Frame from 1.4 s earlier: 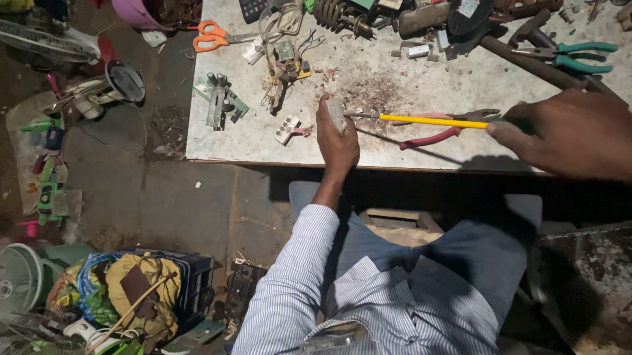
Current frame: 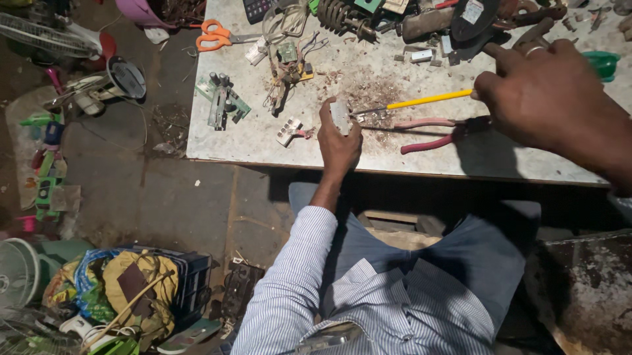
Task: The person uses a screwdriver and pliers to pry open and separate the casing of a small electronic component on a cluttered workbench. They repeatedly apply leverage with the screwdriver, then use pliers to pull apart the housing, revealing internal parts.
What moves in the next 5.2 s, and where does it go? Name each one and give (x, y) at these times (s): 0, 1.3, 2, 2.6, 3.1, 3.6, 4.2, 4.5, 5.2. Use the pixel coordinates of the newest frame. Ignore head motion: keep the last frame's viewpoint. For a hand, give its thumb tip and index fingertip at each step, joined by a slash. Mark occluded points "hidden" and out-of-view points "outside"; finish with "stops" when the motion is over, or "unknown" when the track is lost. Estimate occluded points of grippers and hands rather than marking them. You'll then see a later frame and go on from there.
long yellow screwdriver with green handle: (444, 97) (432, 89) (424, 92) (451, 98) (463, 97) (466, 96) (480, 83) (475, 107) (428, 167)
left hand: (355, 121)/(334, 98) (354, 120)/(336, 98) (354, 119)/(335, 98) (353, 119)/(335, 97) (357, 119)/(334, 98) (354, 123)/(336, 106) (341, 116)/(327, 102) (322, 110)/(318, 96) (338, 116)/(335, 108)
right hand: (501, 113)/(499, 90) (460, 92)/(469, 80) (451, 88)/(452, 85) (460, 107)/(461, 97) (363, 116)/(364, 111) (506, 106)/(509, 91) (521, 107)/(527, 102) (510, 141)/(516, 124) (464, 196)/(462, 179)

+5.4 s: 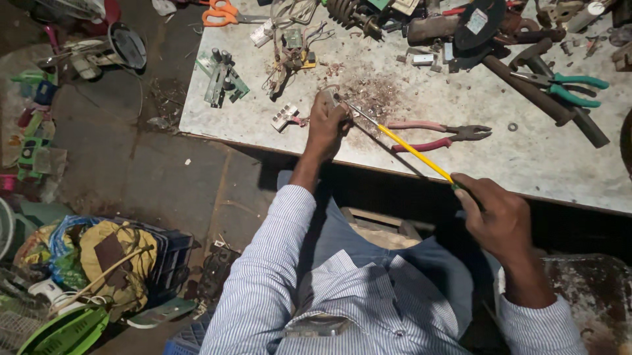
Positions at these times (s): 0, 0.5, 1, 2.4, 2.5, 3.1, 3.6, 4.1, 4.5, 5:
long yellow screwdriver with green handle: (425, 160) (423, 163) (439, 161) (437, 165) (436, 165) (441, 161) (474, 162) (485, 168) (476, 171) (467, 166)
small grey electronic component: (332, 101) (337, 101) (336, 97) (346, 104) (345, 104) (348, 104) (362, 109) (368, 116) stops
left hand: (346, 104)/(341, 94) (353, 105)/(340, 91) (352, 102)/(341, 87) (360, 112)/(351, 95) (360, 112)/(351, 94) (362, 113)/(353, 95) (369, 119)/(368, 100) (367, 100)/(372, 99) (356, 98)/(367, 101) (357, 100)/(368, 109)
right hand: (458, 192)/(458, 175) (456, 194)/(455, 179) (470, 195)/(471, 180) (471, 198)/(471, 181) (471, 199)/(471, 181) (478, 198)/(476, 180) (495, 196)/(503, 173) (501, 200)/(510, 183) (506, 186)/(491, 189) (496, 185)/(476, 176)

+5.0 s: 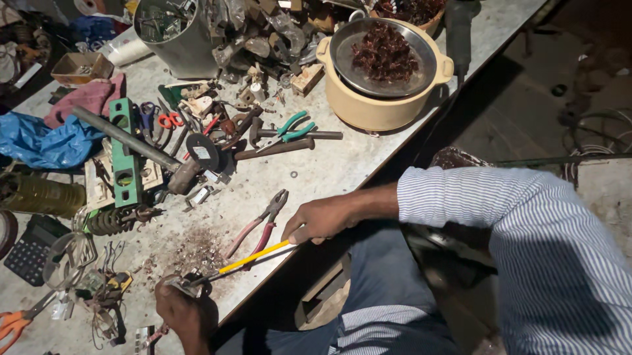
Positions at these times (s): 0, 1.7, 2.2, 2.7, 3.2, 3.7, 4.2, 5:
small grey electronic component: (185, 286) (196, 292) (175, 297) (178, 295) (176, 299) stops
left hand: (161, 287)/(184, 278) (183, 290)/(177, 278) (150, 294)/(168, 287) (155, 291)/(173, 286) (149, 296)/(170, 290) (148, 299)/(168, 286) (148, 299)/(169, 286) (153, 298)/(170, 287)
right hand: (294, 242)/(285, 245) (288, 242)/(296, 252) (301, 252)/(299, 240) (295, 250)/(304, 264) (303, 255)/(294, 243) (295, 249)/(313, 256) (291, 252)/(296, 249) (301, 258)/(295, 249)

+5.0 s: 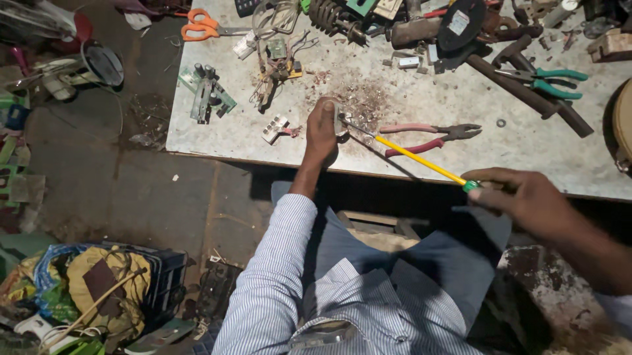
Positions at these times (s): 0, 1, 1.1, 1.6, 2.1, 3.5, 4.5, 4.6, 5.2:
long yellow screwdriver with green handle: (432, 166) (436, 161) (437, 160) (437, 162) (437, 160) (439, 162) (441, 153) (441, 155) (445, 145)
left hand: (330, 102)/(341, 105) (331, 102)/(341, 107) (332, 101)/(341, 108) (332, 103)/(342, 107) (332, 100)/(340, 106) (339, 99)/(346, 105) (337, 94)/(347, 99) stops
right hand: (473, 195)/(467, 181) (481, 175)/(483, 195) (479, 182)/(486, 193) (488, 184)/(474, 178) (489, 193)/(485, 171) (481, 188)/(485, 179) (487, 185)/(483, 162) (483, 189)/(485, 161) (486, 167)/(490, 160)

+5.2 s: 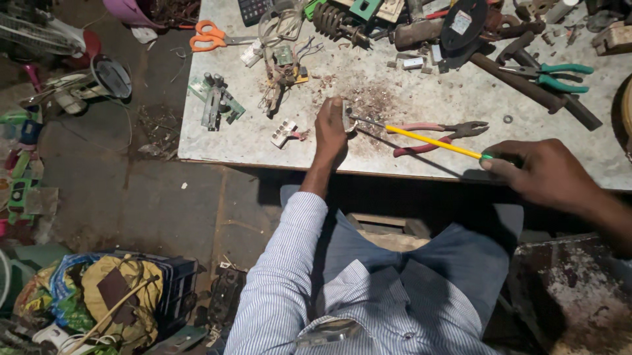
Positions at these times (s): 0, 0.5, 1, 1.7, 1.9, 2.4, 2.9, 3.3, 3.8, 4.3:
long yellow screwdriver with green handle: (445, 146) (447, 146) (450, 138) (448, 143) (450, 137) (451, 136) (450, 138) (465, 147) (464, 152) (470, 149)
small grey electronic component: (348, 117) (348, 119) (348, 118) (349, 118) (349, 118) (348, 116) (344, 118) (358, 121) (355, 124) (362, 127)
left hand: (338, 99)/(346, 103) (340, 100)/(348, 104) (339, 96)/(348, 101) (338, 100)/(348, 106) (338, 101)/(345, 107) (335, 99)/(348, 103) (336, 112)/(333, 91) (349, 101)/(361, 110) (345, 105)/(357, 108) (364, 114)/(365, 114)
right hand: (487, 166)/(491, 159) (489, 161)/(494, 150) (495, 157)/(498, 141) (488, 152)/(495, 163) (495, 157)/(509, 151) (502, 161)/(503, 134) (488, 153)/(492, 157) (510, 173)/(511, 146) (503, 171)/(504, 186) (518, 172)/(516, 146)

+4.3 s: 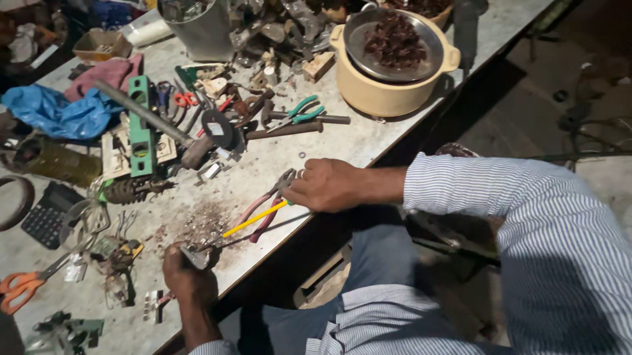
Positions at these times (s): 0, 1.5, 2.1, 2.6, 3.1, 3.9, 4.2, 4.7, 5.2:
long yellow screwdriver with green handle: (265, 214) (258, 219) (272, 221) (260, 227) (263, 225) (257, 221) (264, 222) (272, 225) (278, 235)
small grey electronic component: (196, 256) (184, 266) (187, 269) (188, 268) (187, 270) (185, 267) (186, 267) (183, 271) (185, 274)
left hand: (186, 247)/(191, 246) (159, 261)/(175, 256) (163, 263)/(179, 258) (166, 262)/(181, 259) (160, 263)/(178, 259) (160, 260)/(176, 255) (161, 261)/(176, 257) (159, 266)/(178, 261) (158, 268)/(177, 262)
right hand: (304, 202)/(287, 190) (301, 209)/(284, 198) (302, 215)/(309, 206) (297, 221)/(284, 204) (306, 211)/(284, 204) (300, 204)/(273, 199) (303, 211)/(288, 197) (314, 220)/(307, 204) (303, 225)/(314, 229)

